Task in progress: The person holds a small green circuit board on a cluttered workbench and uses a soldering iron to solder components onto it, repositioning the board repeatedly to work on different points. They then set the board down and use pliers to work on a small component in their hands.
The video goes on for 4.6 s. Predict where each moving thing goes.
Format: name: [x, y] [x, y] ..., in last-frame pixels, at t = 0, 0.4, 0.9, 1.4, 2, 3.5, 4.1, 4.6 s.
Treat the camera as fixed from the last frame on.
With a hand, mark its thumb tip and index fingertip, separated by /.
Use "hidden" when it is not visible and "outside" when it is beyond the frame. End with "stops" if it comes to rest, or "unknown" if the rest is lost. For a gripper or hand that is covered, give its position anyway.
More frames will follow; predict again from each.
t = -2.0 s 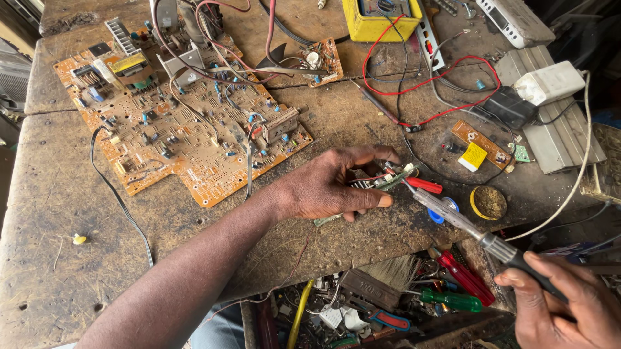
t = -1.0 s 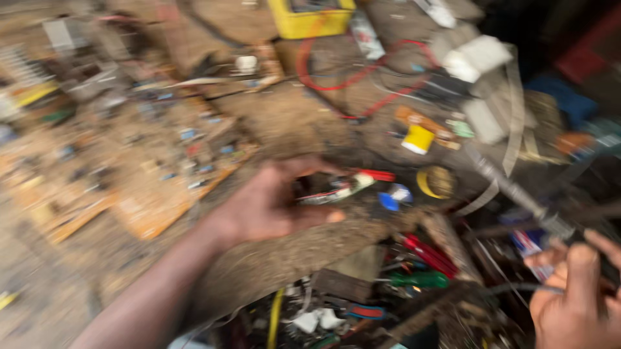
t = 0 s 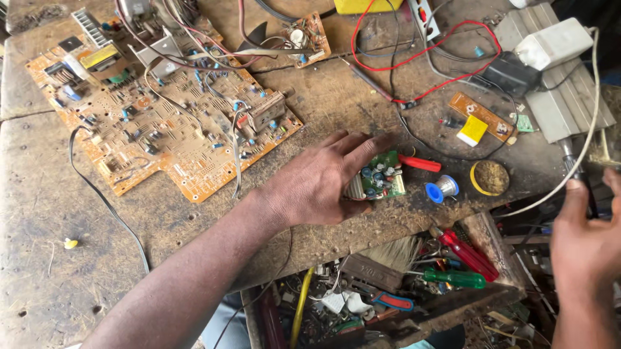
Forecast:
small green circuit board: [376, 178] [375, 177] [382, 187] [384, 187] [384, 186] [367, 180] [357, 180] [358, 177]
soldering iron with black handle: [572, 167] [569, 174] [569, 174] [569, 174] [569, 174] [569, 174] [569, 174] [620, 219]
small cylindrical capacitor: hidden hidden hidden hidden hidden [385, 145] [363, 142] [366, 141]
left hand: [366, 212]/[392, 130] [371, 212]/[387, 114] [381, 213]/[397, 162] [379, 213]/[386, 175] [380, 211]/[393, 166] [378, 155]/[397, 140] [360, 151]/[373, 140] [363, 151]/[374, 140]
right hand: [569, 191]/[593, 179] [412, 202]/[387, 187] [422, 194]/[396, 185] [421, 197]/[392, 188] [411, 194]/[396, 178] [413, 143]/[404, 115] [579, 215]/[603, 204] outside

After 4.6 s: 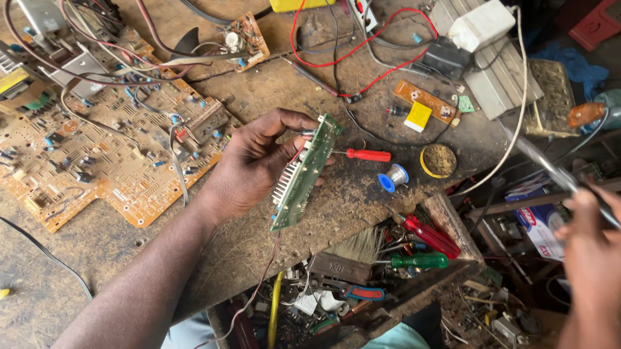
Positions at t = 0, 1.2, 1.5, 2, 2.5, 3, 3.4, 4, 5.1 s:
small green circuit board: [305, 173] [303, 177] [303, 178] [302, 177] [306, 171] [307, 173] [307, 173] [310, 173] [319, 182]
soldering iron with black handle: [565, 178] [505, 235] [503, 235] [515, 240] [458, 194] [419, 196] [415, 202] [423, 201] [426, 206]
left hand: [305, 144]/[316, 131] [307, 149]/[317, 133] [306, 149]/[316, 135] [304, 150]/[317, 132] [311, 144]/[326, 132] [312, 146]/[328, 131] [314, 146]/[330, 131] [317, 150]/[330, 131] [320, 156]/[336, 108]
right hand: [578, 204]/[587, 197] [544, 251]/[553, 244] [543, 250]/[553, 243] [524, 242]/[532, 233] [482, 208]/[489, 192] [456, 198]/[472, 187] [451, 211]/[469, 192] [453, 218]/[468, 198] [458, 221]/[471, 202]

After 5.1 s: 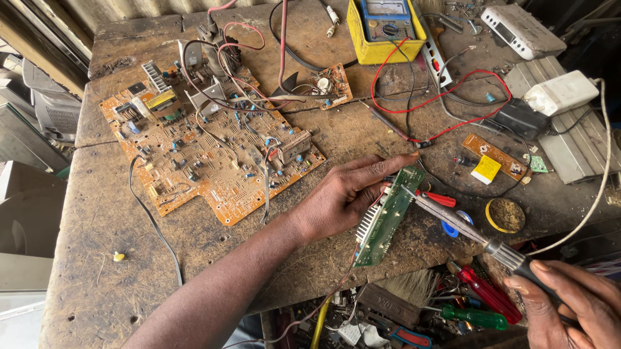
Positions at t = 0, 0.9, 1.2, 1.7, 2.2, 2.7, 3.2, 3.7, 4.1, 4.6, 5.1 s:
soldering iron with black handle: [506, 255] [513, 255] [514, 254] [516, 249] [519, 249] [522, 252] [527, 252] [524, 254] [507, 263] [505, 263] [518, 259]
left hand: [391, 193]/[415, 153] [389, 199]/[414, 159] [384, 194]/[416, 158] [381, 197]/[418, 159] [390, 198]/[424, 164] [385, 202]/[417, 163] [400, 205]/[419, 162] [400, 204]/[410, 162] [396, 206]/[400, 179] [398, 206]/[401, 181] [398, 203]/[401, 188]
right hand: [524, 284]/[541, 266] [530, 281]/[547, 268] [530, 284]/[548, 268] [544, 272]/[558, 264] [548, 273]/[561, 261] [550, 275]/[561, 269] [567, 296]/[552, 253] [550, 295]/[554, 266] [518, 290]/[545, 285] [515, 291]/[538, 280] [544, 291]/[547, 259]

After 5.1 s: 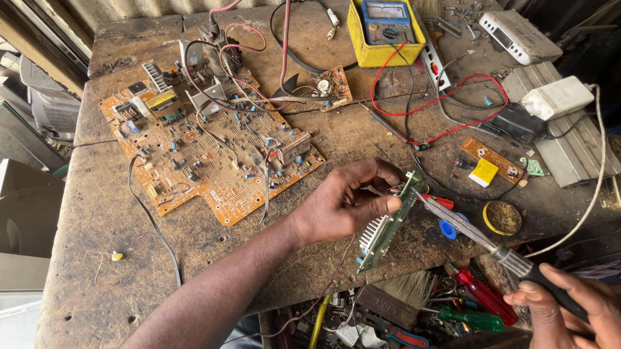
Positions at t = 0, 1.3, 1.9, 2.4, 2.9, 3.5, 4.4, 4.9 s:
small green circuit board: [386, 222] [387, 221] [397, 217] stops
soldering iron with black handle: [513, 262] [529, 263] [550, 252] [524, 236] [523, 233] [533, 232] [551, 228] [562, 223]
left hand: [395, 205]/[398, 190] [386, 199]/[401, 184] [398, 194]/[411, 185] stops
right hand: [539, 294]/[542, 262] [569, 267]/[526, 256] [576, 269]/[572, 247] [556, 246]/[543, 237] [551, 246]/[540, 237] [562, 243]/[551, 236] [575, 244]/[582, 237] [591, 245]/[601, 228]

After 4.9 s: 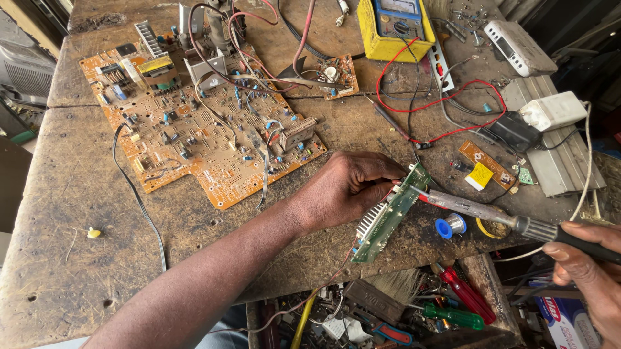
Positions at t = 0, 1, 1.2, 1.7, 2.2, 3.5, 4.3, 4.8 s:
soldering iron with black handle: [537, 230] [505, 237] [499, 239] [492, 240] [512, 241] [573, 210] stops
left hand: [393, 194]/[408, 183] [391, 197]/[404, 181] [393, 195]/[403, 181] [389, 207]/[396, 183] [375, 197]/[380, 174] [390, 203]/[405, 193] [395, 207]/[403, 195] [394, 208]/[401, 195]
right hand: [561, 252]/[571, 237] [524, 254]/[526, 238] [516, 257]/[517, 244] [507, 257]/[507, 241] [529, 267]/[530, 256] [552, 238]/[571, 230] [409, 208]/[426, 196] [408, 209]/[424, 206]

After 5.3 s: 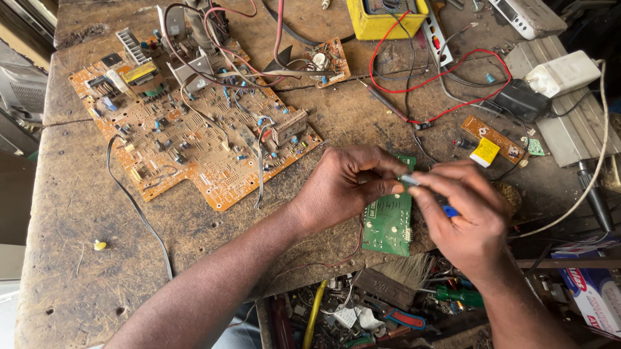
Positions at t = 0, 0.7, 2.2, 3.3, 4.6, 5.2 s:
small green circuit board: [389, 208] [392, 204] [415, 178] [376, 188] [369, 200] [367, 204]
soldering iron with black handle: [586, 179] [586, 179] [586, 179] [586, 179] hidden [530, 261]
small cylindrical capacitor: [409, 180] [431, 150] stops
left hand: [399, 188]/[406, 171] [378, 174]/[368, 146] [393, 166]/[396, 150] [376, 168]/[392, 165] [370, 183]/[393, 187] [367, 183]/[387, 192]
right hand: [417, 188]/[423, 175] [360, 259]/[394, 182] [409, 213]/[438, 181] [481, 236]/[543, 223] [587, 264]/[584, 248] [563, 280]/[556, 266]

